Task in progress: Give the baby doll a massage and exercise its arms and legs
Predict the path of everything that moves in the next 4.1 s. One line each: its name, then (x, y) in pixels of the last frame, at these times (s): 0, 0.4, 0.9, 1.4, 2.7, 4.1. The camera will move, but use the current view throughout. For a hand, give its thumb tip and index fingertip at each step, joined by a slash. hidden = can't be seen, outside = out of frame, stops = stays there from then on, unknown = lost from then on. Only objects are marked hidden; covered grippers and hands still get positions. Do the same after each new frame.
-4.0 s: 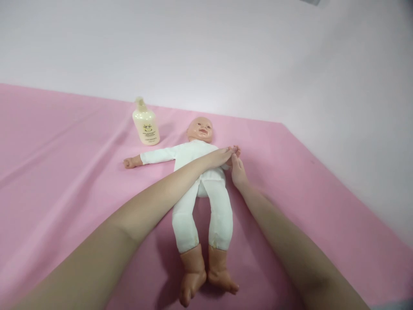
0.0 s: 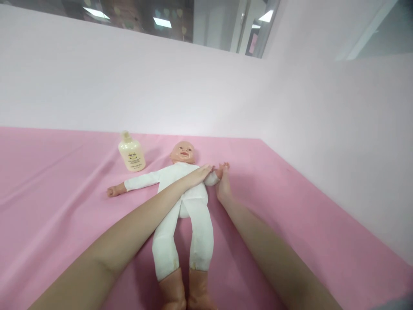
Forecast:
right hand: (225, 168)/(220, 162) (210, 171)/(207, 165) stops

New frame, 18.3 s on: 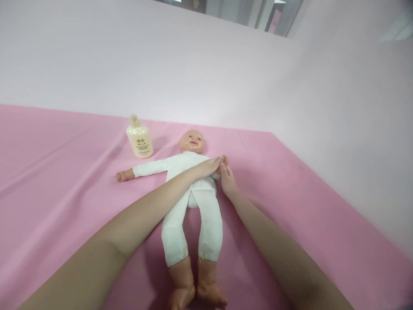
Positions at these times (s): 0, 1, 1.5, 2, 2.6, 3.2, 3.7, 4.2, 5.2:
right hand: (222, 163)/(217, 156) (221, 163)/(218, 155) (221, 164)/(218, 156) (220, 164)/(216, 157) (228, 163)/(222, 154) (226, 163)/(220, 155) (226, 163)/(220, 155) (220, 164)/(219, 155) (213, 170)/(219, 155)

